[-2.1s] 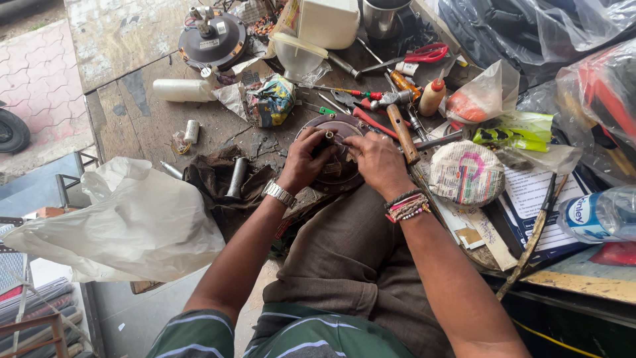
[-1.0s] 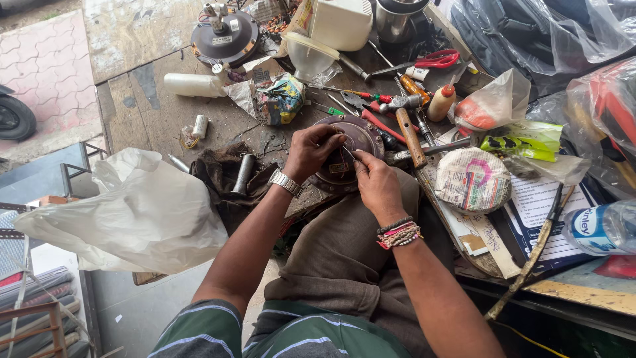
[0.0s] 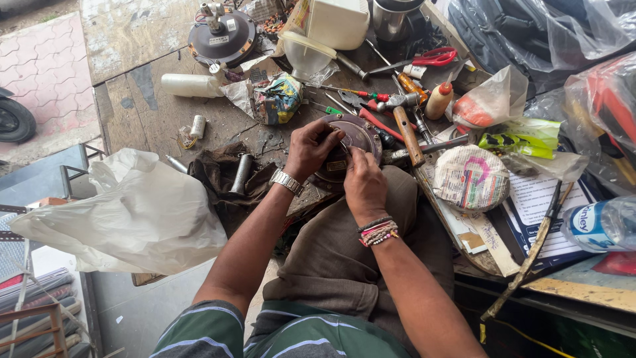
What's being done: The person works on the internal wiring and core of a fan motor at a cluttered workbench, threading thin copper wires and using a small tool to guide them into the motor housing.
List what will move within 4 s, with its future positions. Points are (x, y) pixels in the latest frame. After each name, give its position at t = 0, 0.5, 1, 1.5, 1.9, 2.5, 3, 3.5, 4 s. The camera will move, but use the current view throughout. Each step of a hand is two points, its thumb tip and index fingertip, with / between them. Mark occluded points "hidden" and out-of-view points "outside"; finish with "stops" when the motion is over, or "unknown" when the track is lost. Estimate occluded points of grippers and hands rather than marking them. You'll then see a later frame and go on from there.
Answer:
left hand: (341, 135)/(336, 127) (339, 137)/(338, 131) (341, 136)/(344, 127) (332, 94)/(361, 99) (331, 91)/(367, 101) (325, 90)/(363, 97) stops
right hand: (349, 160)/(353, 147) (357, 152)/(352, 143) (362, 153)/(355, 141) (363, 153)/(349, 140) (353, 157)/(346, 146) (353, 157)/(350, 148) (358, 159)/(364, 151) (355, 159)/(355, 150) (348, 174)/(350, 155)

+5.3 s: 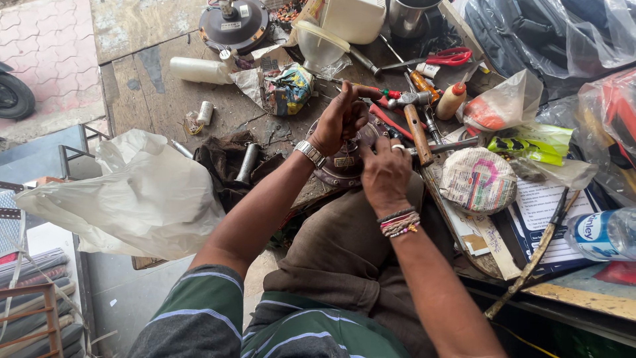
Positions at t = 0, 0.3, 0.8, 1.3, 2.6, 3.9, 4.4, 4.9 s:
left hand: (342, 81)/(380, 97) (344, 79)/(380, 97) (342, 79)/(379, 97) (338, 80)/(378, 95) (338, 81)/(380, 103) (338, 159)/(339, 139) (338, 156)/(338, 143) (352, 146)/(343, 143)
right hand: (366, 148)/(362, 137) (364, 149)/(359, 143) (366, 150)/(365, 144) (358, 154)/(356, 155) (367, 148)/(360, 139) (371, 150)/(354, 137) (368, 157)/(356, 143) (365, 158)/(366, 146)

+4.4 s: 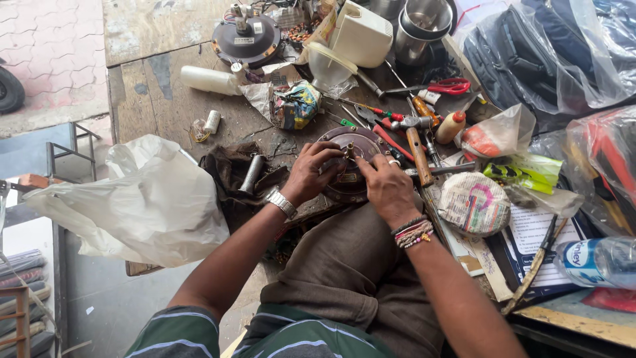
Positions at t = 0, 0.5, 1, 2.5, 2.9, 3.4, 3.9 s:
small thin green-handled screwdriver: (367, 162) (366, 165) (365, 164) (354, 159) (356, 161) (374, 168) (386, 174)
left hand: (341, 168)/(342, 154) (356, 159)/(347, 155) (348, 167)/(350, 155) (345, 164)/(344, 154) (345, 163)/(344, 155) (351, 160)/(345, 154) (342, 172)/(343, 164)
right hand: (370, 170)/(360, 156) (368, 171)/(369, 159) (368, 172)/(368, 161) (355, 161)/(351, 160) (367, 168)/(358, 159) (379, 178)/(380, 165) (382, 176)/(387, 170)

